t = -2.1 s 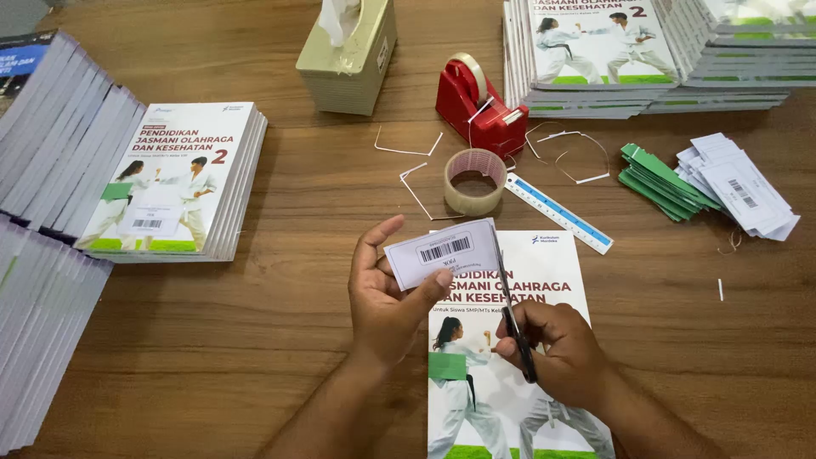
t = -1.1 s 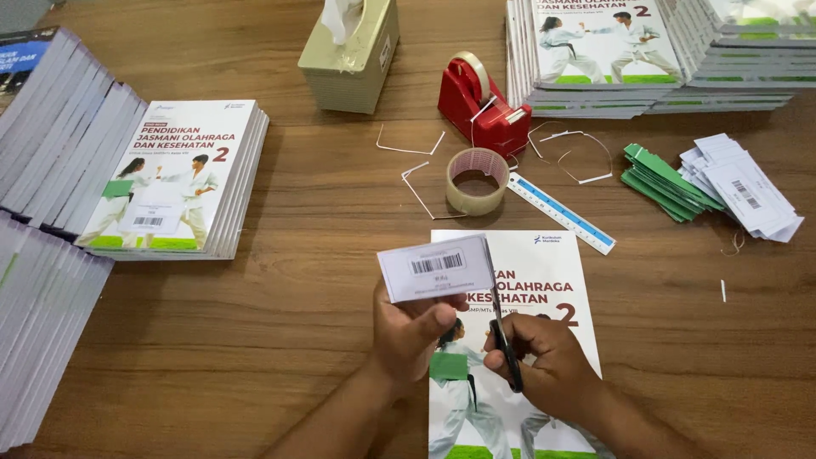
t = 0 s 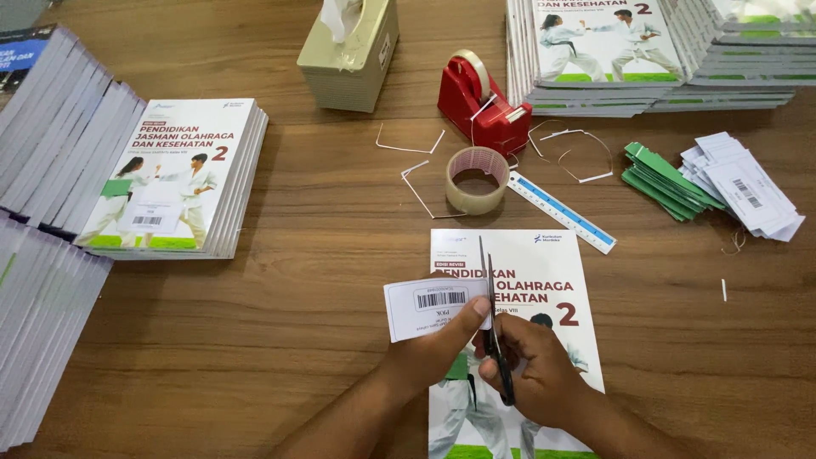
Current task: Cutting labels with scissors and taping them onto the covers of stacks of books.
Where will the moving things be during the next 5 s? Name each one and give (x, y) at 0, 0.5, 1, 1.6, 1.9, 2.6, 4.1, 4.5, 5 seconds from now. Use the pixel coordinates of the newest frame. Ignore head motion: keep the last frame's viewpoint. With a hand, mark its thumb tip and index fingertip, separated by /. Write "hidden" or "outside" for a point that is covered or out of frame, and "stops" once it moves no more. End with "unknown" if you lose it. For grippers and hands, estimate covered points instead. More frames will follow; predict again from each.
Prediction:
white barcode label: (437, 307) (437, 307) (432, 303) (424, 273) (421, 270) (423, 235) (431, 243) stops
left hand: (480, 307)/(482, 314) (477, 308)/(478, 314) (473, 303)/(474, 291) (459, 294)/(457, 291) (457, 293)/(458, 294) (446, 280)/(450, 272) (457, 284)/(453, 273) stops

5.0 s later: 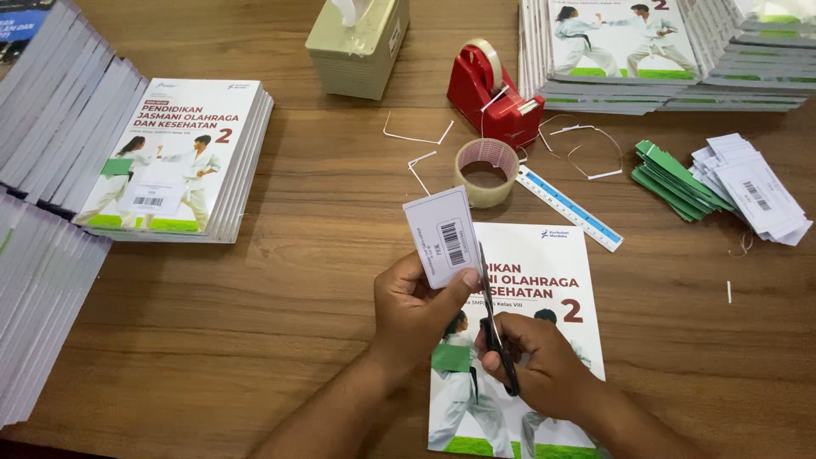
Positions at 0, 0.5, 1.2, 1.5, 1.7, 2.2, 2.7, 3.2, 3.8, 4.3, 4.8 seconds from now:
white barcode label: (442, 236) (442, 236) (439, 235) (439, 233) (438, 232) (432, 233) (456, 258) (456, 260) (455, 259) (452, 258) (457, 277)
left hand: (469, 281)/(464, 270) (470, 281)/(463, 274) (467, 281)/(462, 273) (466, 279)/(462, 270) (466, 280)/(462, 268) (441, 262)/(443, 259) (472, 284)/(465, 279) stops

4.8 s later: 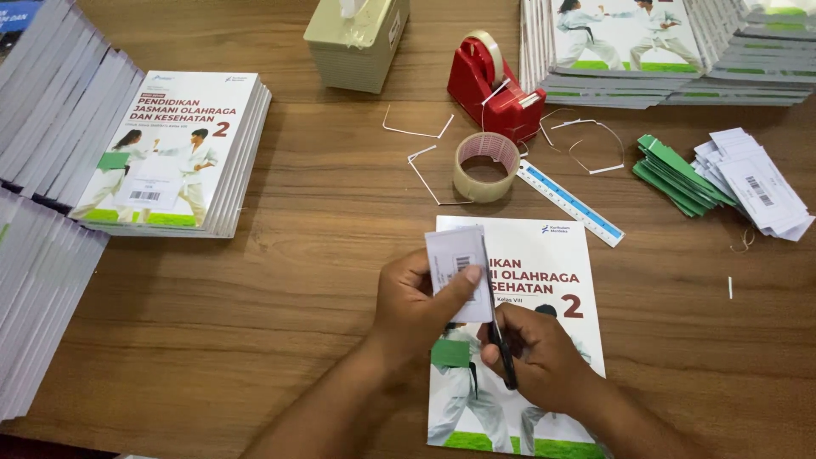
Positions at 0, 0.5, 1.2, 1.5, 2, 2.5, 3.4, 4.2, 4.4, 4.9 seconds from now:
white barcode label: (459, 274) (469, 279) (466, 279) (465, 280) (469, 303) (472, 307) (478, 316) (470, 258) (462, 252) (464, 258)
black-handled scissors: (495, 316) (501, 315) (500, 312) (500, 312) (501, 314) (503, 313) (509, 312) (525, 301) (517, 304) (517, 305)
left hand: (472, 279)/(473, 275) (479, 285)/(478, 283) (479, 284)/(480, 282) (479, 286)/(476, 283) (478, 284)/(478, 276) (483, 286)/(481, 283) (489, 296)/(481, 296) (464, 275)/(458, 246) (450, 260)/(440, 241) (486, 306)/(466, 247)
right hand: (480, 352)/(487, 352) (484, 348)/(492, 349) (483, 345)/(494, 352) (484, 346)/(500, 353) (485, 356)/(486, 343) (486, 357)/(481, 340) (493, 345)/(488, 339) (511, 336)/(506, 329) (503, 336)/(497, 334) (506, 339)/(495, 334)

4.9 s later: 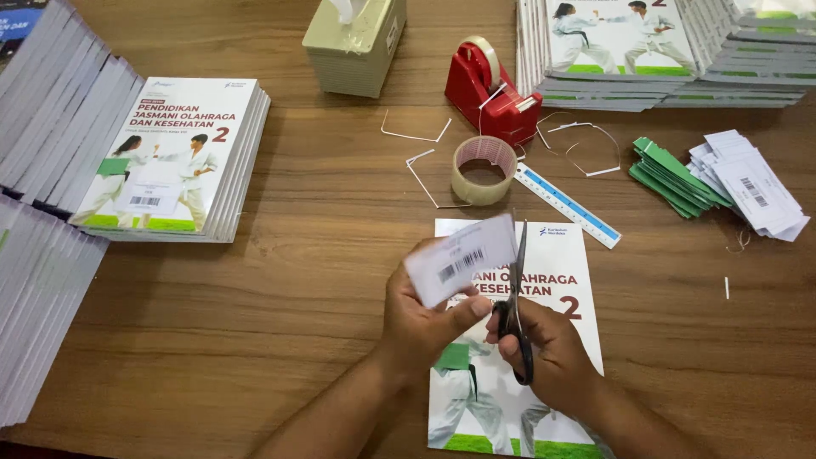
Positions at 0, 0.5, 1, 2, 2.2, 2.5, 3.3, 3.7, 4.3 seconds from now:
white barcode label: (460, 260) (451, 266) (452, 265) (439, 256) (446, 268) (428, 270) (431, 273) (430, 272) (435, 278)
black-handled scissors: (514, 306) (505, 308) (505, 307) (500, 312) stops
left hand: (483, 307)/(462, 249) (474, 278)/(459, 275) (473, 278)/(455, 273) (462, 282)/(448, 260) (471, 312)/(457, 277) (467, 274)/(468, 278) (471, 277)/(471, 278) (470, 277)/(470, 276) (473, 280)/(474, 283)
right hand: (503, 340)/(493, 336) (497, 344)/(486, 337) (496, 342)/(490, 340) (486, 349)/(490, 347) (489, 350)/(490, 348) (482, 353)/(487, 353) stops

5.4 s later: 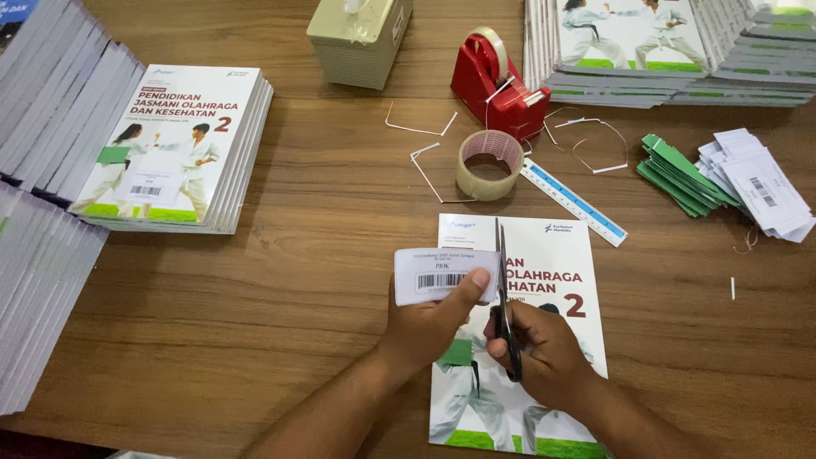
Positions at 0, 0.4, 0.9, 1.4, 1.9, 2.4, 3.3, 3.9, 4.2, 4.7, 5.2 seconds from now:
white barcode label: (444, 275) (436, 251) (436, 251) (510, 288) (523, 345) (523, 345) (518, 388) (520, 413) (524, 415) (507, 421) (502, 396)
black-handled scissors: (504, 306) (501, 307) (501, 307) (594, 228) (618, 225) (607, 224) stops
left hand: (478, 279)/(479, 286) (465, 271)/(466, 277) (464, 268)/(467, 273) (508, 314)/(505, 314) (469, 296)/(496, 276) (450, 259)/(444, 235) (401, 241)/(376, 198) (493, 447)/(482, 370) (489, 441)/(486, 385) (489, 416)/(489, 382) outside/(500, 419)
right hand: (489, 345)/(493, 344) (487, 347)/(491, 344) (485, 345)/(494, 350) (574, 270)/(611, 228) (618, 264)/(643, 233) (605, 264)/(637, 230) (529, 387)/(521, 352) (528, 445)/(537, 381) (532, 452)/(535, 384) outside/(514, 439) (536, 426)/(503, 388)

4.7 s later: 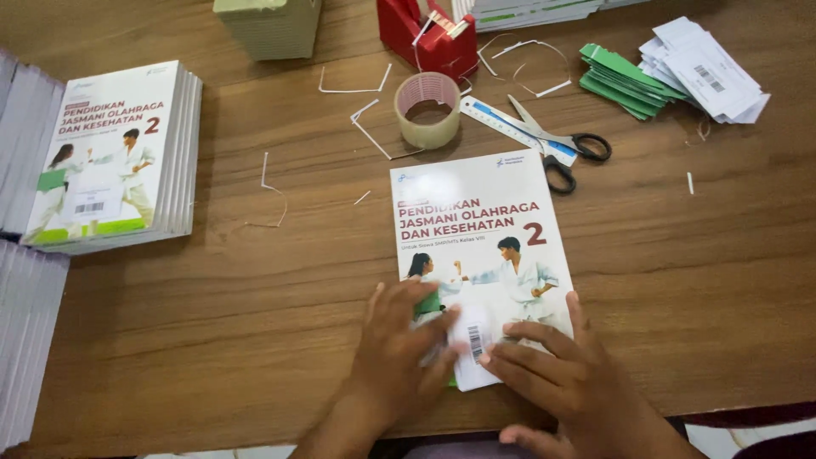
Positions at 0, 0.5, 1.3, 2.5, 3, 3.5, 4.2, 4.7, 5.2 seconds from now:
white barcode label: (474, 346) (463, 324) (477, 344) (475, 332) (474, 333) (474, 333) (472, 341) stops
roll of clear packing tape: (427, 110) (427, 110) (427, 110) (427, 110) (427, 110) (427, 110) (427, 110) (428, 101) (489, 295)
left hand: (461, 347)/(457, 314) (480, 405)/(468, 345) (469, 367)/(449, 319) (463, 355)/(449, 313) (475, 391)/(443, 295) (477, 389)/(443, 293) (479, 392)/(444, 296) (479, 400)/(440, 286) (464, 431)/(415, 340)
right hand: (492, 436)/(485, 362) (508, 347)/(468, 317) (513, 371)/(512, 326) (508, 365)/(505, 311) (496, 395)/(507, 298) (500, 367)/(509, 313) (523, 307)/(526, 239) (447, 134)/(431, 117) (500, 353)/(505, 335)

